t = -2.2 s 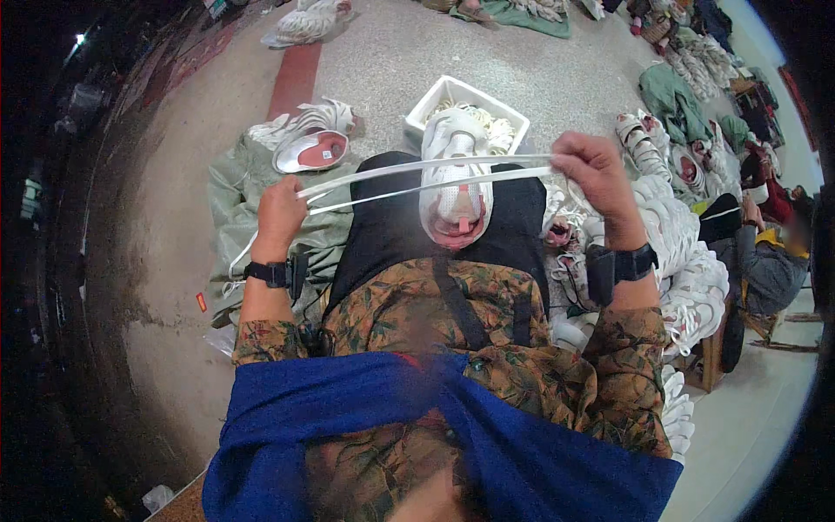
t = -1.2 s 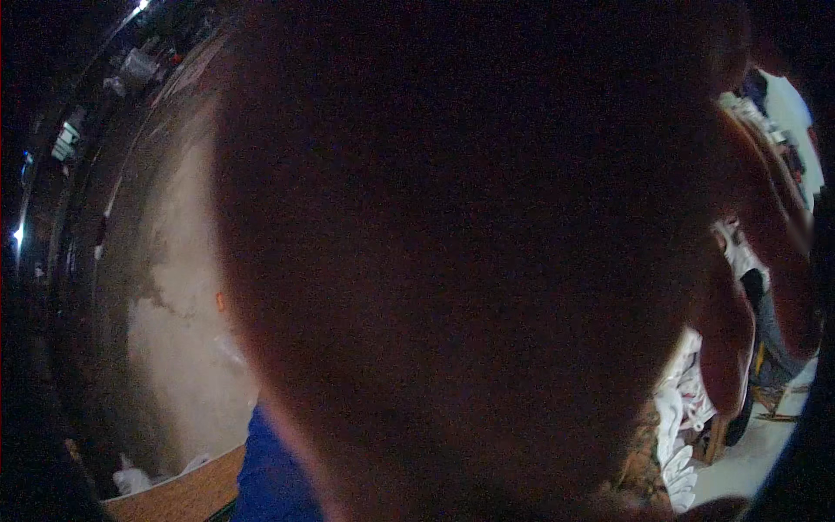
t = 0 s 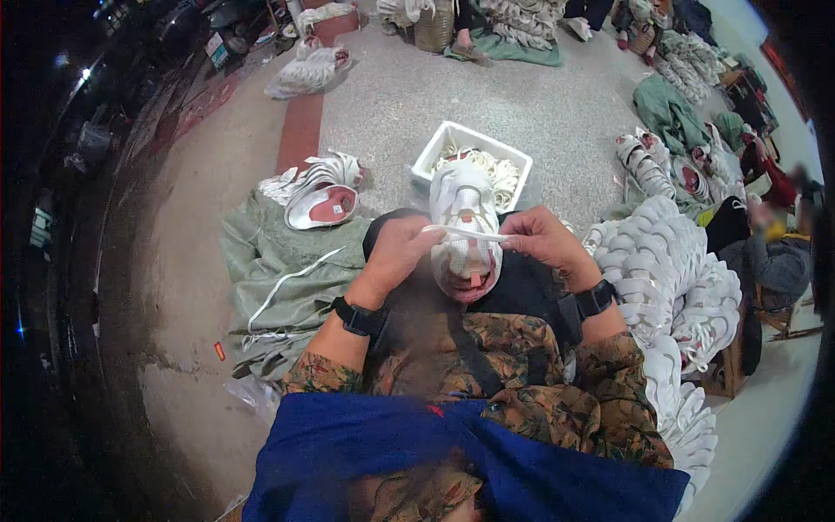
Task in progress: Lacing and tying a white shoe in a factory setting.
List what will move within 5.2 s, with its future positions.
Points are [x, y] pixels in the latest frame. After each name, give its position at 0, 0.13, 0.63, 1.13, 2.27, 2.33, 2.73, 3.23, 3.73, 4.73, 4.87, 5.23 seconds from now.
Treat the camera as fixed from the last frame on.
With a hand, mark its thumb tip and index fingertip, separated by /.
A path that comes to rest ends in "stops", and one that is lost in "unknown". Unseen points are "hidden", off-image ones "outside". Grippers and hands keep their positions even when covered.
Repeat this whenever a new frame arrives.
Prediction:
white shoelace: [466, 234] [458, 235] [470, 243] [456, 243] [448, 225] [448, 226] [449, 232] [453, 223] [457, 223] [460, 222] stops
left hand: [439, 235]/[433, 246] [426, 236]/[421, 247] [469, 250]/[471, 239] [432, 247]/[430, 248] [442, 227]/[444, 230] [443, 226]/[445, 228] [449, 231]/[447, 229] [449, 223]/[445, 220] [458, 222]/[454, 222] [462, 223]/[456, 222] stops
right hand: [502, 246]/[502, 246] [506, 240]/[506, 243] [478, 242]/[479, 244] [494, 244]/[492, 245] [465, 227]/[479, 219] [465, 227]/[478, 219] [466, 227]/[474, 221] [467, 222]/[475, 218] [471, 229]/[478, 220] [479, 227]/[479, 215] [474, 234]/[478, 219] [476, 215]/[482, 212]

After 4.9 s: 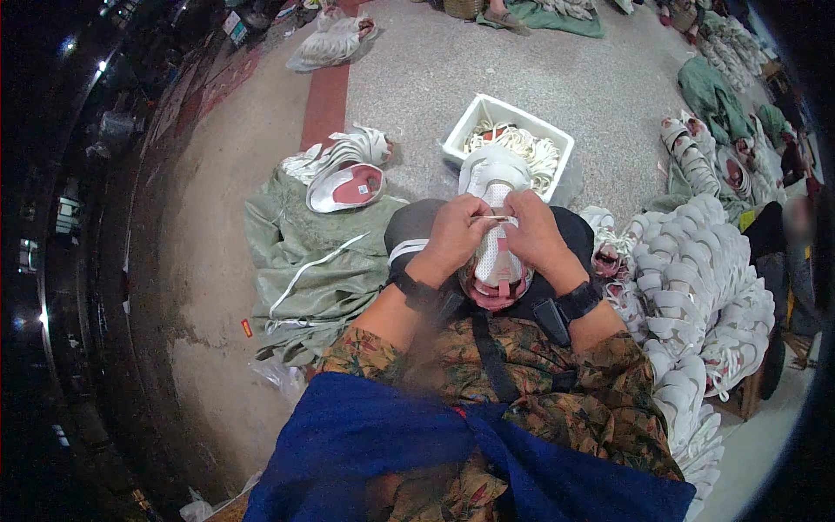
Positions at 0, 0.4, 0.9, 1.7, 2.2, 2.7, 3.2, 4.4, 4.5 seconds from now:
left hand: [494, 220]/[485, 217] [499, 218]/[486, 214] [499, 215]/[484, 212] [496, 218]/[484, 213] [344, 203]/[343, 209] [343, 220]/[335, 202] [463, 229]/[472, 217] stops
right hand: [507, 230]/[511, 214] [510, 209]/[516, 205] [510, 212]/[511, 206] [515, 217]/[515, 210] [758, 236]/[758, 232] [711, 235]/[716, 219] [539, 227]/[529, 212] stops

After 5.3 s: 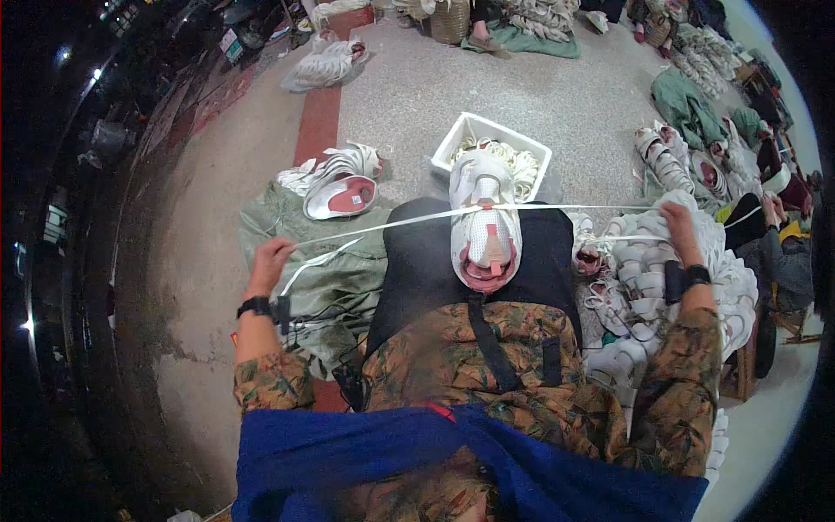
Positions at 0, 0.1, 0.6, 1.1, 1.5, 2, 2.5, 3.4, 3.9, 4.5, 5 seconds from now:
white shoelace: [484, 206] [484, 206] [484, 206] [484, 208] [484, 206] [480, 207] [477, 206] [461, 204] [460, 203] [457, 200] [459, 194]
left hand: [291, 249]/[290, 247] [268, 271]/[267, 271] [254, 336]/[251, 338] [354, 265]/[350, 274] [458, 207]/[456, 210] [456, 212]/[455, 215] [457, 214]/[454, 218] [491, 226]/[491, 223] [496, 215]/[494, 215] [435, 207]/[432, 212] [472, 207]/[469, 202]
right hand: [663, 209]/[664, 207] [695, 224]/[699, 224] [730, 263]/[732, 265] [632, 238]/[639, 243] [509, 201]/[515, 209] [503, 204]/[512, 209] [495, 202]/[507, 203] [506, 217]/[505, 214] [507, 217]/[502, 215] [484, 222]/[487, 219] [484, 226]/[486, 216]

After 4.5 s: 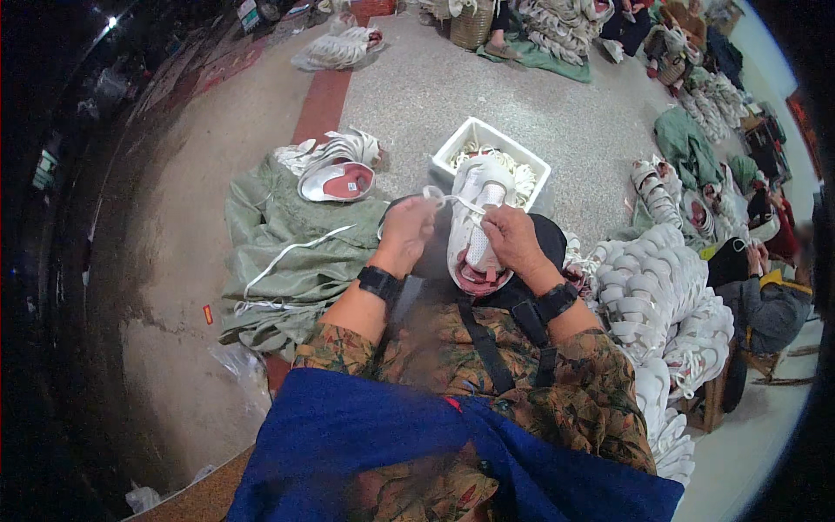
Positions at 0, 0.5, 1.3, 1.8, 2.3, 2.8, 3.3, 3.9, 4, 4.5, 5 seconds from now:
white shoelace: [459, 201] [459, 195] [472, 204] [467, 199] [459, 201] [459, 199] [521, 217] [514, 212] [510, 211] [492, 211] [490, 212]
left hand: [437, 204]/[434, 209] [473, 209]/[471, 205] [472, 214]/[463, 214] [469, 221]/[466, 216] [459, 222]/[459, 216] [459, 216]/[457, 214] [462, 218]/[454, 214] [489, 237]/[482, 233] [486, 232]/[479, 227] [495, 219]/[491, 215] [495, 218]/[492, 211]
right hand: [485, 226]/[487, 224] [483, 231]/[486, 220] [483, 222]/[480, 218] [480, 221]/[479, 223] [476, 226]/[476, 226] [463, 226]/[464, 226] [618, 231]/[620, 233] [564, 214]/[564, 207] [534, 219]/[534, 209] [496, 221]/[491, 218] [493, 223]/[487, 223]

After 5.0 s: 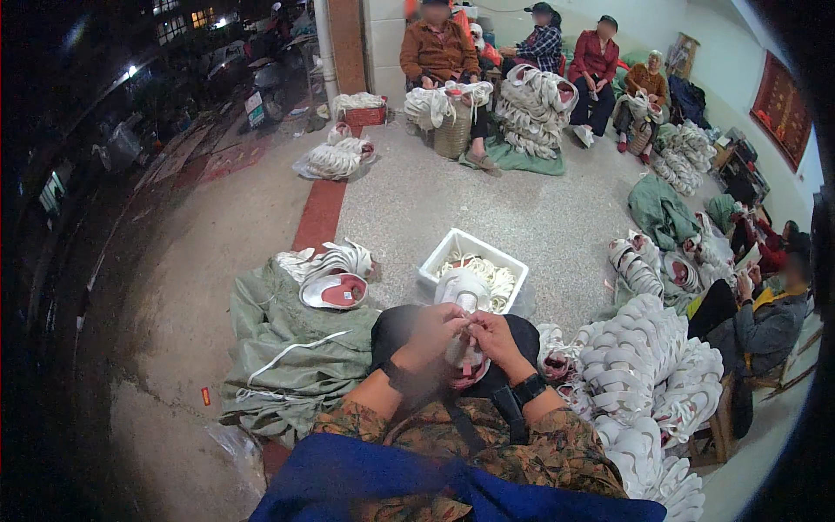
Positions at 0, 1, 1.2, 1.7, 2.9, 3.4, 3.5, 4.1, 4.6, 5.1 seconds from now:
white shoelace: [466, 317] [467, 320] [467, 320] [465, 320] [529, 294] [483, 344] [477, 350] [452, 373] [450, 364] [450, 365]
left hand: [469, 322]/[468, 316] [463, 322]/[462, 325] [463, 323]/[462, 324] [463, 324]/[463, 324] [469, 351]/[471, 336] [467, 350]/[470, 338] [463, 345]/[464, 331] [480, 362]/[475, 362] stops
right hand: [469, 325]/[464, 326] [467, 330]/[460, 328] [468, 332]/[460, 330] [467, 334]/[459, 330] [692, 205]/[675, 191] unknown

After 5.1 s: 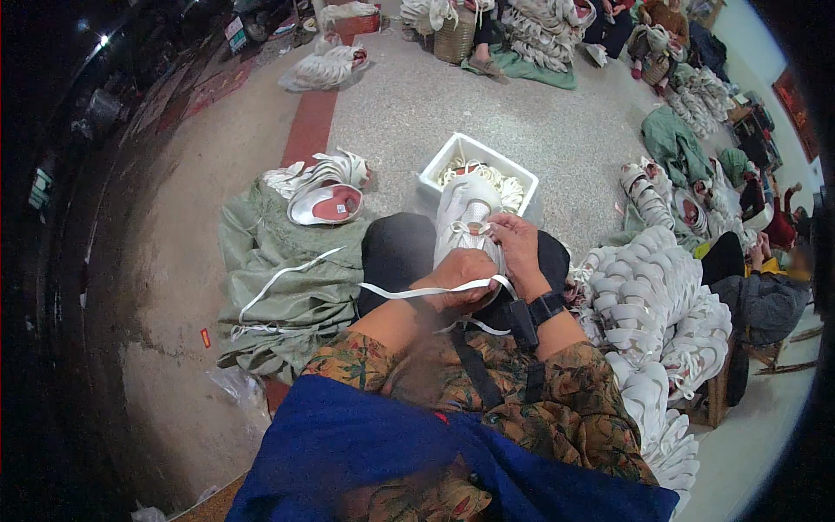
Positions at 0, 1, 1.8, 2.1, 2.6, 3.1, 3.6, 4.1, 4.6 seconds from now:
white shoelace: [457, 286] [447, 290] [442, 310] [446, 320] [457, 305] [454, 312] [465, 323] [465, 328] [465, 332]
left hand: [496, 284]/[486, 279] [488, 288]/[483, 281] [481, 324]/[470, 319] [488, 333]/[476, 324] [513, 308]/[500, 304] [509, 323]/[486, 324] [489, 347]/[492, 339] unknown
right hand: [492, 227]/[488, 222] [460, 232]/[453, 225] [452, 224]/[460, 219] [467, 203]/[469, 205] [456, 217]/[462, 195] [455, 213]/[459, 201] [523, 253]/[520, 251] [498, 300]/[496, 294] [482, 305]/[474, 281]

